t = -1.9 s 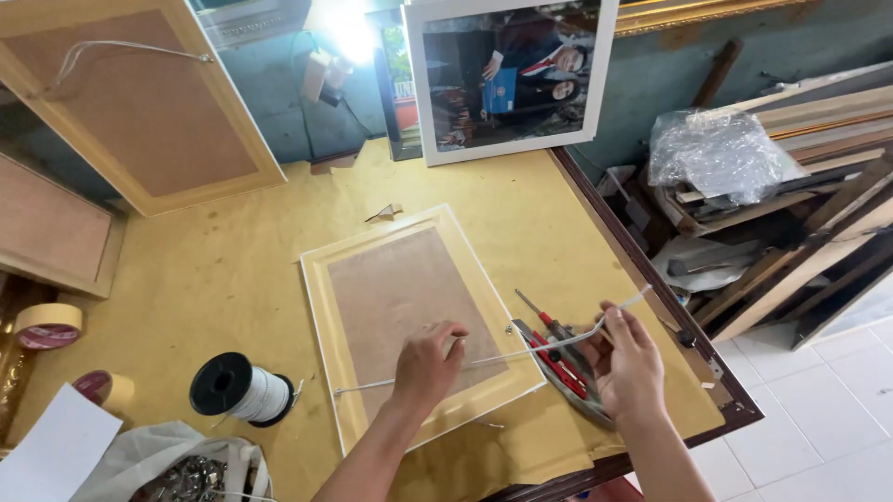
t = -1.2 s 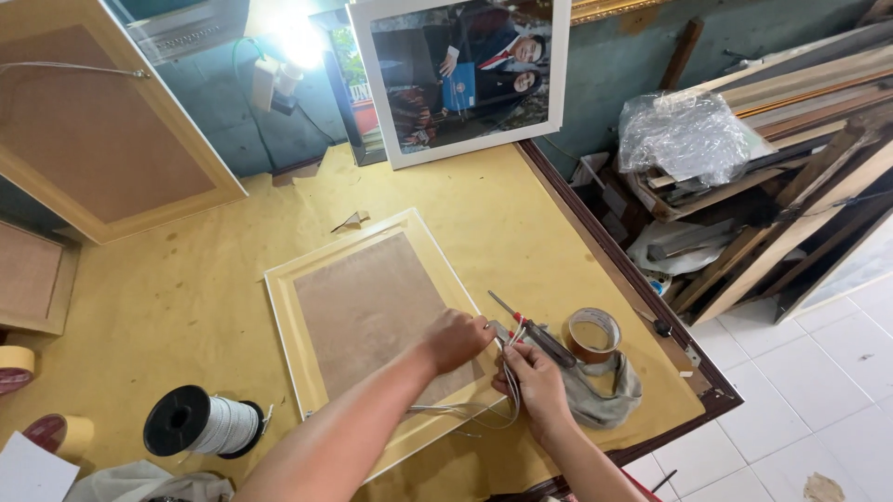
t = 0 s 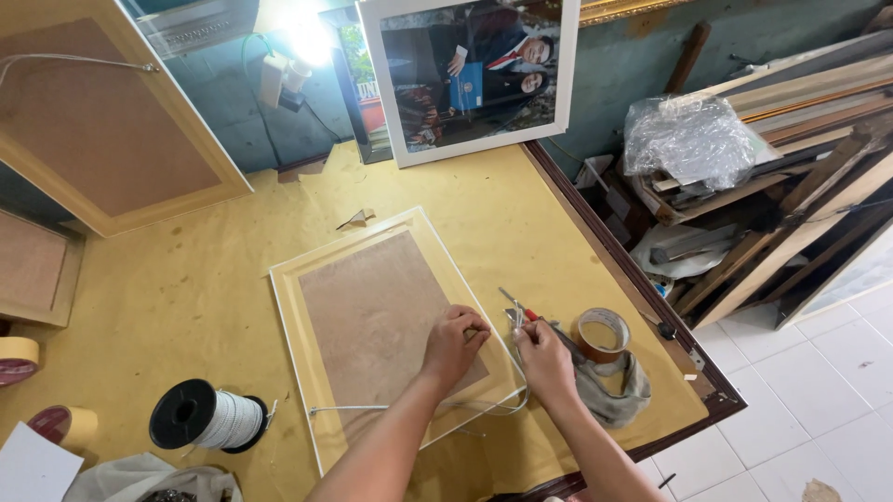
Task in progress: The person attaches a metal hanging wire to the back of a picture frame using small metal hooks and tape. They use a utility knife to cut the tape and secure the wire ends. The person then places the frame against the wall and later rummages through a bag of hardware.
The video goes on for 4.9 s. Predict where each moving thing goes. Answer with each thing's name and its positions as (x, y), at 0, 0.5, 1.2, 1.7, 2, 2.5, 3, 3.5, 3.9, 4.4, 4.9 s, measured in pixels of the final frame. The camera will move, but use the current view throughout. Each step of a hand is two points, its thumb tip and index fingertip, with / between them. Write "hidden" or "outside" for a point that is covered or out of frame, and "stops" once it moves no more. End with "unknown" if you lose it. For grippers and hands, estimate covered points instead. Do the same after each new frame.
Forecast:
white hanging wire: (472, 406) (465, 405) (461, 406) (462, 408) (461, 408) (465, 407) (468, 396) (465, 390) (464, 386) stops
left hand: (486, 336)/(487, 331) (481, 332)/(485, 332) (481, 331)/(483, 332) (483, 334)/(484, 330) (484, 339)/(482, 333) (482, 335)/(482, 331) (477, 328)/(488, 316) (483, 328)/(487, 322) (479, 328)/(478, 312) (488, 332)/(475, 311) (484, 316)/(465, 303)
right hand: (518, 333)/(518, 336) (500, 353)/(514, 369) (495, 356)/(508, 366) (487, 351)/(502, 357) (488, 345)/(505, 355) (489, 342)/(504, 350) (483, 346)/(498, 353) (488, 335)/(487, 326) stops

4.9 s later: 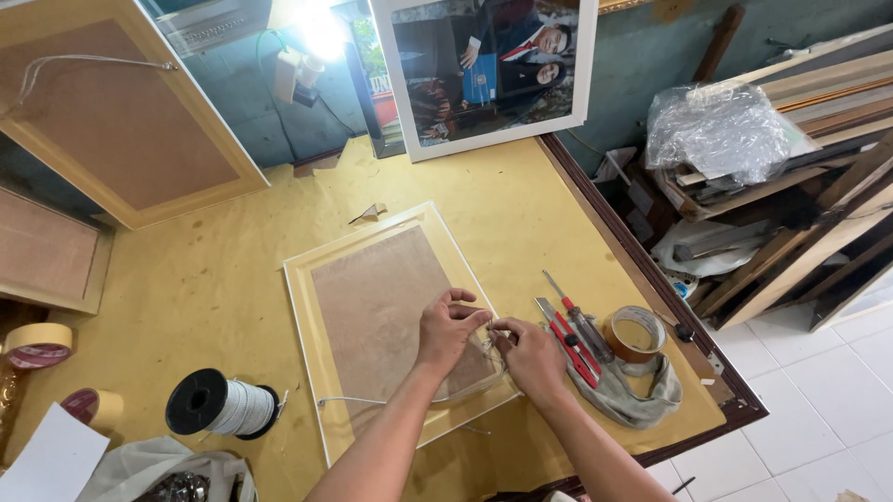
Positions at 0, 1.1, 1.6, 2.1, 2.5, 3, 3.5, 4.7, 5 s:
white hanging wire: (465, 386) (407, 369) (411, 363) (402, 368) (401, 368) (401, 370) (400, 370) (413, 365) (401, 369)
left hand: (492, 315)/(473, 301) (491, 337)/(490, 325) (493, 329)/(494, 324) (490, 331)/(494, 325) (490, 332)/(495, 326) (490, 333)/(494, 325) (491, 334)/(494, 327) (495, 336)/(494, 327) (482, 328)/(486, 318)
right hand: (494, 337)/(490, 329) (509, 323)/(506, 316) (496, 350)/(508, 338) (501, 345)/(504, 348) (497, 345)/(501, 345) (495, 347)/(495, 335) (499, 350)/(496, 338) (498, 345)/(512, 335) (496, 338)/(509, 328)

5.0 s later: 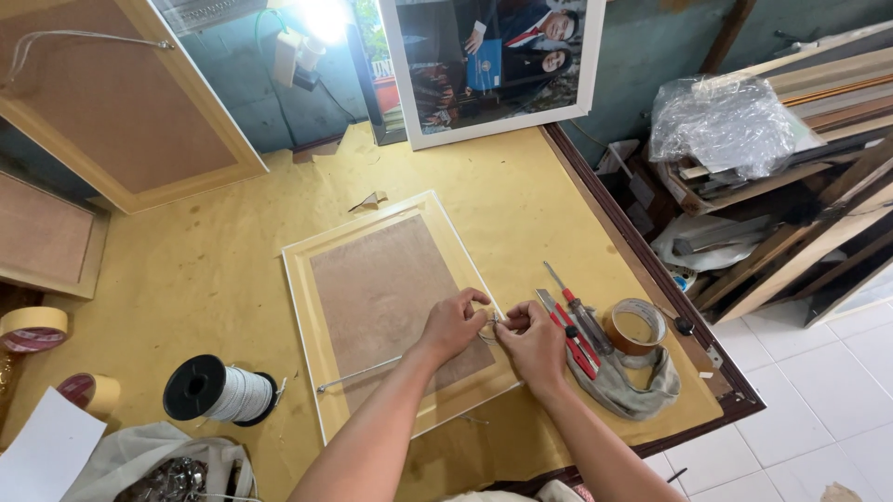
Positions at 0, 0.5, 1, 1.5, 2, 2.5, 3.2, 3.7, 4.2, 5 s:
white hanging wire: (400, 358) (412, 356) (420, 354) (425, 351) (436, 351) (421, 358) (422, 355) (427, 352) (408, 360) (374, 394)
left hand: (483, 318)/(487, 308) (488, 317)/(504, 308) (493, 310)/(492, 311) (500, 305)/(491, 279) (511, 324)/(516, 287) (484, 318)/(473, 290) (484, 316)/(484, 288) (501, 326)/(497, 298) (496, 327)/(480, 313) (467, 428)/(437, 383)
right hand: (497, 329)/(509, 318) (495, 329)/(510, 316) (493, 325)/(497, 316) (520, 311)/(520, 303) (528, 322)/(525, 306) (514, 325)/(518, 313) (506, 319)/(506, 310) (512, 316)/(514, 308) (490, 336)/(491, 327) (491, 349)/(482, 337)

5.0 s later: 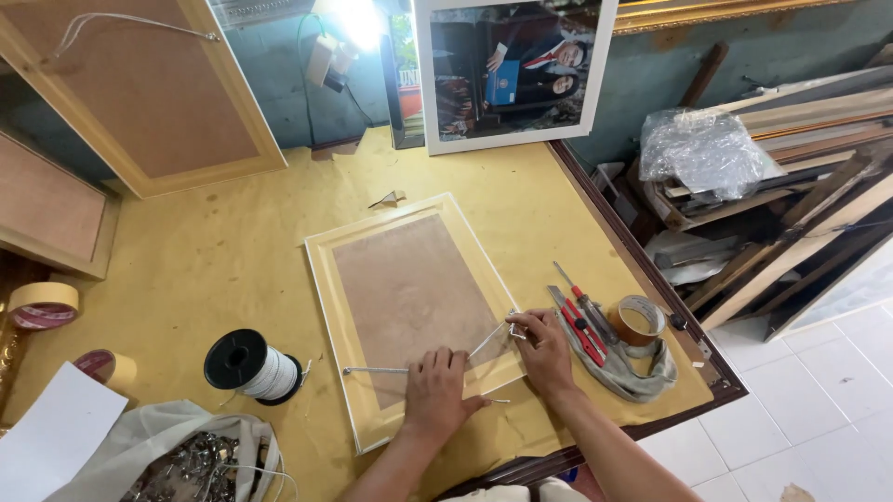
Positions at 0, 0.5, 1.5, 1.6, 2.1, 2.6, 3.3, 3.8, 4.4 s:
white hanging wire: (405, 371) (387, 378) (408, 373) (414, 371) (402, 372) (396, 372) (414, 373) (406, 373) (407, 372)
red utility knife: (580, 328) (580, 328) (566, 313) (566, 318) (552, 316) (501, 342) (553, 289) (551, 302) (508, 314)
left hand: (491, 404)/(464, 362) (463, 399)/(449, 384) (494, 352)/(479, 335) (497, 349)/(486, 334) (463, 325)/(457, 346) (461, 317)/(465, 333) (498, 318)/(499, 326) (483, 295)/(473, 287) (472, 303)/(466, 298)
right hand: (514, 331)/(507, 320) (502, 338)/(495, 327) (585, 335)/(580, 309) (573, 340)/(578, 314) (549, 335)/(548, 326) (507, 358)/(502, 342) (555, 308)/(559, 291) (544, 315)/(550, 300) (513, 331)/(512, 308)

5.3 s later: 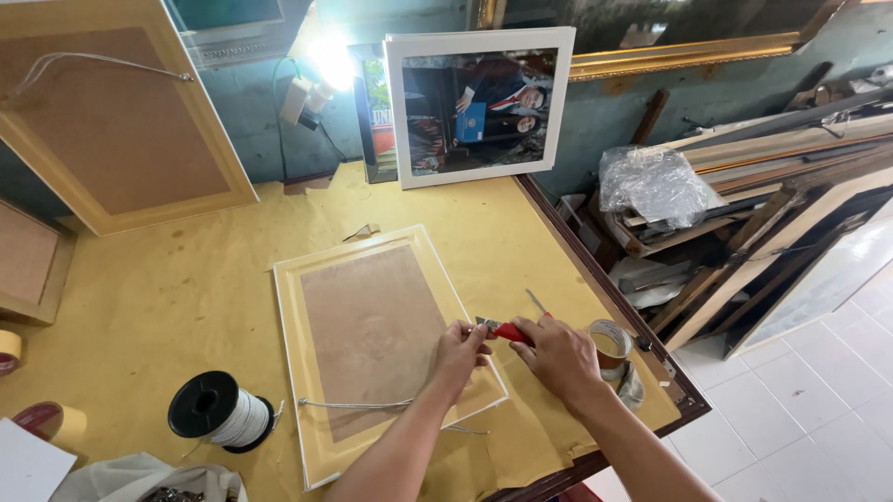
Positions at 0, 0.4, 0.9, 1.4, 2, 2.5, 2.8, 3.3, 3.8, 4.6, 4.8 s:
white hanging wire: (391, 406) (393, 404) (392, 405) (373, 404) (371, 404) (371, 410) (380, 382) (394, 375) (404, 379) stops
red utility knife: (509, 332) (516, 329) (573, 283) (570, 365) (554, 356) stops
left hand: (483, 326)/(478, 332) (489, 329)/(485, 338) (471, 325)/(459, 322) (441, 389)/(434, 371) (454, 442)/(439, 392) (454, 435)/(434, 410) (454, 368)/(450, 364) (465, 353)/(463, 353) (472, 347)/(462, 343) stops
right hand: (516, 345)/(515, 323) (525, 337)/(523, 320) (573, 316)/(574, 292) (499, 349)/(496, 334) (475, 338)/(469, 339) (475, 362)/(461, 354) (473, 366)/(461, 356) (472, 355)/(464, 353) (479, 344)/(469, 343) (481, 346)/(477, 317) (483, 348)/(474, 327)

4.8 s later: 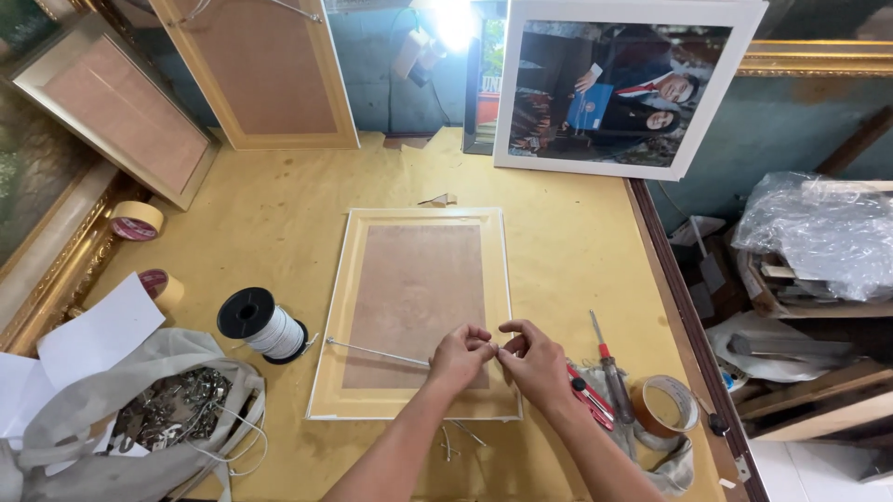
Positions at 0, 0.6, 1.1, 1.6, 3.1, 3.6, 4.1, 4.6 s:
white hanging wire: (412, 363) (409, 356) (407, 355) (398, 360) (322, 354) stops
red utility knife: (587, 395) (587, 395) (587, 395) (542, 362) (327, 382) stops
brown tape roll: (663, 406) (663, 406) (663, 406) (663, 406) (463, 381) (467, 358) (462, 347) (472, 339)
left hand: (492, 348)/(488, 339) (486, 359)/(491, 369) (482, 364)/(490, 372) (470, 387)/(478, 363) (407, 355)/(407, 375) (432, 377)/(422, 365) (430, 379)/(418, 391) (441, 370)/(423, 380)
right hand: (501, 355)/(501, 330) (510, 342)/(509, 347) (508, 336)/(492, 356) (526, 376)/(530, 366) (424, 383)/(439, 340) (426, 393)/(449, 355) (432, 371)/(439, 378) (449, 367)/(452, 387)

